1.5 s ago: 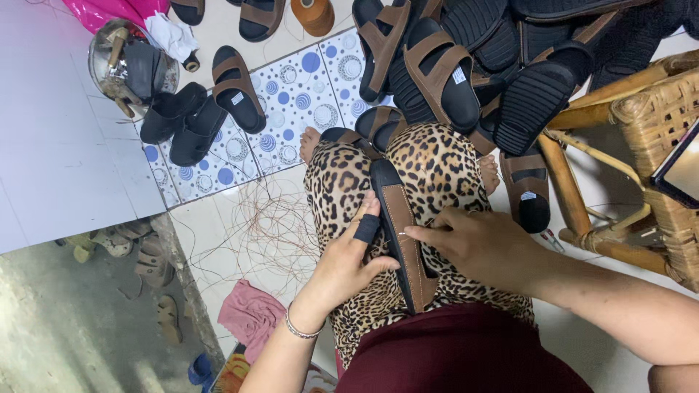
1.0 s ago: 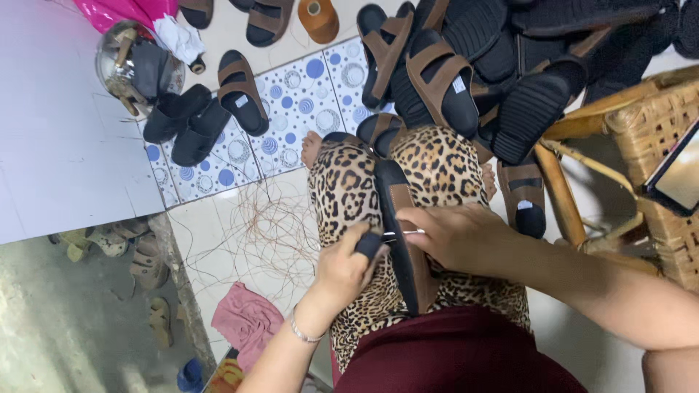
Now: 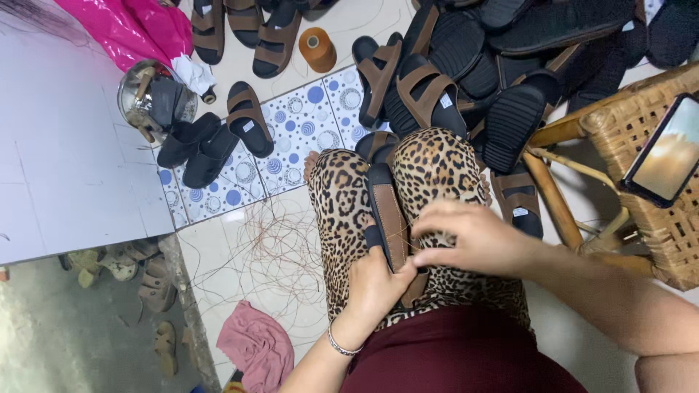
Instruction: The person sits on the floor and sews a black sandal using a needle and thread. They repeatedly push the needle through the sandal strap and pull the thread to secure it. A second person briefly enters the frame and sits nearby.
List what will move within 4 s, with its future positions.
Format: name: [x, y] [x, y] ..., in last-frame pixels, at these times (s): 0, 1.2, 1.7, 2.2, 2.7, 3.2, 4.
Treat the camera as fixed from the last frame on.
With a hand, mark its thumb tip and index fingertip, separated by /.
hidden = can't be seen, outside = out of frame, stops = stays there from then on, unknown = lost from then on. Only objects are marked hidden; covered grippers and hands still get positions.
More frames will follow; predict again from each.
sewing needle with handle: hidden hidden hidden hidden [413, 217] [407, 217] [398, 218]
strand of brown thread: [405, 242] hidden [404, 239] [403, 222] [387, 201] [401, 215] hidden
left hand: [419, 262]/[387, 266] [413, 260]/[380, 243] [367, 240]/[375, 256] [371, 266]/[357, 285] [310, 116]/[326, 118] [296, 192]/[277, 183] [397, 245]/[375, 182]
right hand: [418, 257]/[416, 242] [534, 169]/[526, 182] [434, 240]/[431, 229] [588, 111]/[593, 111] [415, 233]/[409, 242] [457, 179]/[460, 175] [444, 224]/[403, 211]

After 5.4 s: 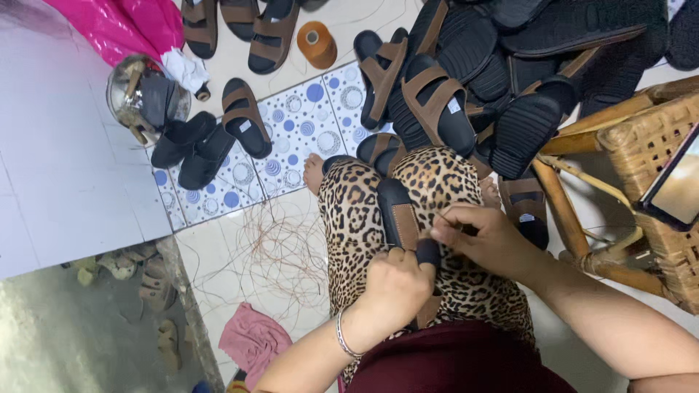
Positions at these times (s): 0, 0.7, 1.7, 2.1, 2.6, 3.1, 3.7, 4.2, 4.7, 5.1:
sewing needle with handle: [457, 227] [468, 257] hidden hidden [513, 179] [407, 237] [405, 239] [397, 237] [398, 236] [457, 232]
strand of brown thread: [424, 236] [418, 251] [408, 245] [419, 255] [403, 245] hidden hidden hidden [387, 238] [414, 241]
left hand: [419, 271]/[418, 285] [421, 308]/[419, 292] [377, 273]/[388, 286] [322, 173]/[330, 158] [259, 165]/[258, 175] [400, 266]/[376, 195] [401, 267]/[379, 196] [401, 264]/[380, 194] [391, 251]/[389, 245] [418, 286]/[413, 296]
right hand: [435, 244]/[432, 247] [443, 269]/[436, 260] [649, 91]/[653, 91] [442, 274]/[437, 277] [484, 192]/[486, 176] [443, 249]/[416, 236] [443, 249]/[417, 240] [415, 242]/[400, 231] [431, 245]/[412, 231] [444, 247]/[441, 248]

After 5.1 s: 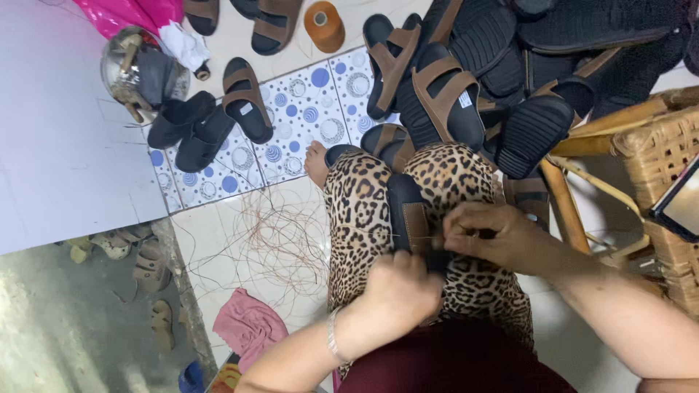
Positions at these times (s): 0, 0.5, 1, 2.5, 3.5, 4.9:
sewing needle with handle: [467, 233] hidden hidden [401, 224] hidden [508, 162]
left hand: [423, 285]/[418, 296] [367, 238]/[373, 223] [362, 171]/[369, 184] [408, 255]/[388, 190] [424, 262]/[426, 268] [280, 159]/[280, 170]
right hand: [453, 247]/[449, 247] [464, 170]/[464, 170] [445, 258]/[434, 256] [426, 233]/[403, 222] [450, 237]/[443, 248] [483, 172]/[483, 153]

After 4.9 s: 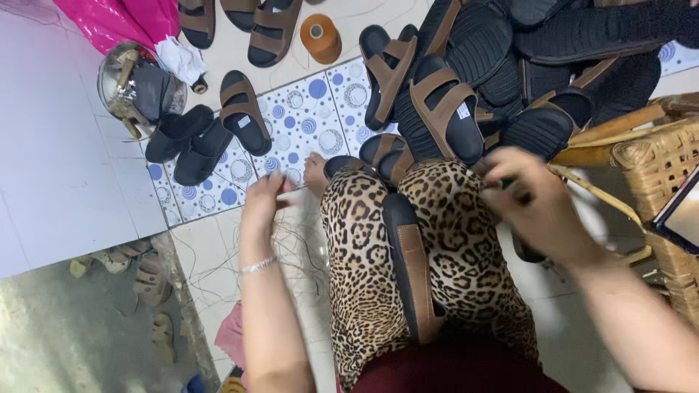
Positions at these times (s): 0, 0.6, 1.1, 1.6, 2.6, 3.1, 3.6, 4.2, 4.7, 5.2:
sewing needle with handle: [509, 188] [410, 245] [408, 245] [407, 246] hidden hidden hidden [409, 245] stops
strand of brown thread: hidden hidden hidden [387, 249] [401, 262] [417, 249] [411, 236] hidden hidden [386, 241]
left hand: [280, 178]/[280, 190] [404, 279]/[384, 208] [408, 275]/[389, 209] [378, 263]/[381, 260] [390, 306]/[391, 313] [387, 244]/[399, 252] [292, 139]/[305, 150] [399, 272]/[383, 206] [405, 264]/[393, 207] [374, 258]/[377, 255]
right hand: [483, 198]/[483, 178] [446, 264]/[420, 243] [436, 257]/[412, 246] [425, 260]/[412, 236] [417, 269]/[405, 272] [465, 234]/[459, 230] [437, 224]/[436, 238] [444, 259]/[421, 249] [433, 252]/[414, 241] [425, 253]/[412, 227]

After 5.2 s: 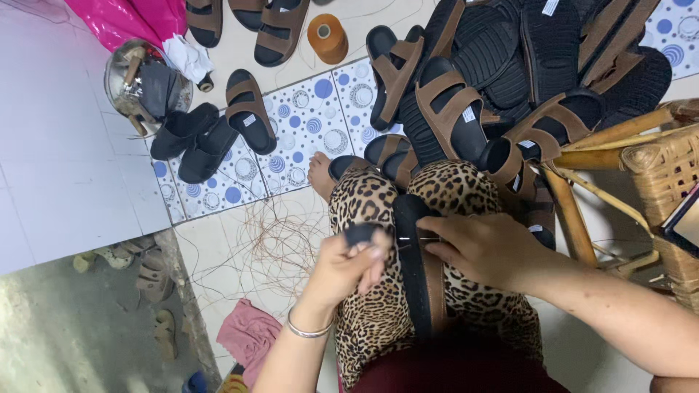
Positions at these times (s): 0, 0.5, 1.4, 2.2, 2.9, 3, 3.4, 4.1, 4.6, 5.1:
sewing needle with handle: [415, 239] [496, 224] [694, 118] [535, 187] [419, 236] [419, 236] [406, 231] [512, 227] [481, 236] hidden
strand of brown thread: [393, 240] [427, 241] [431, 241] hidden hidden hidden hidden [435, 236] [438, 242] [429, 232]
left hand: [381, 257]/[384, 255] [365, 244]/[362, 240] [396, 275]/[396, 307] [302, 146]/[306, 165] [414, 268]/[402, 205] [413, 267]/[403, 209] [418, 260]/[401, 207] [392, 257]/[376, 248] [439, 283]/[435, 303] [378, 261]/[388, 237]
right hand: [431, 253]/[419, 227] [494, 248]/[473, 229] [649, 114]/[653, 99] [480, 213]/[473, 199] [463, 254]/[426, 238] [471, 255]/[425, 236] [436, 242]/[423, 237] [508, 245]/[479, 219] [460, 252]/[458, 248] [484, 209]/[476, 221]

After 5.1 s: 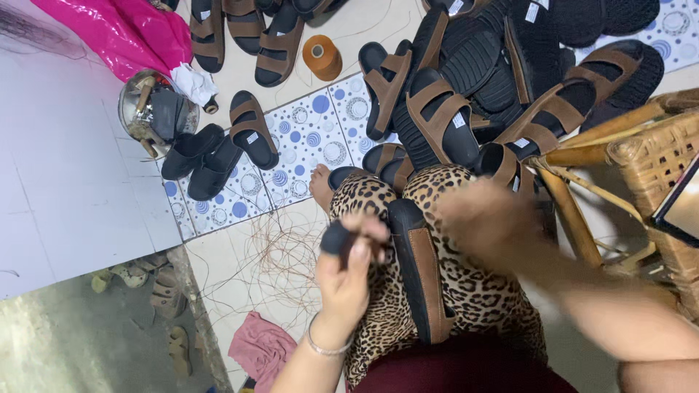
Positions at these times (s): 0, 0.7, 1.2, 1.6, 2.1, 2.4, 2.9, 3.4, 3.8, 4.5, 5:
sewing needle with handle: hidden hidden hidden [414, 238] [407, 233] [412, 231] [425, 223] [471, 258] hidden hidden [422, 239]
strand of brown thread: [413, 229] hidden hidden hidden hidden [391, 237] [406, 232] [429, 242] [474, 194] [403, 226] hidden
left hand: [362, 256]/[372, 235] [305, 139]/[320, 132] [318, 205]/[306, 189] [405, 266]/[397, 211] [412, 254]/[399, 207] [408, 253]/[389, 229] [405, 251]/[400, 248] [399, 263]/[382, 237] [338, 233]/[335, 239] [277, 165]/[297, 179] [377, 232]/[360, 203]
right hand: [466, 206]/[460, 218] [432, 253]/[428, 263] [479, 241]/[442, 216] [463, 252]/[422, 234] [434, 234]/[412, 226] [423, 238]/[407, 210] [466, 235]/[433, 220] [457, 266]/[468, 272] [587, 126]/[586, 141] [423, 220]/[421, 238] [455, 254]/[433, 239]

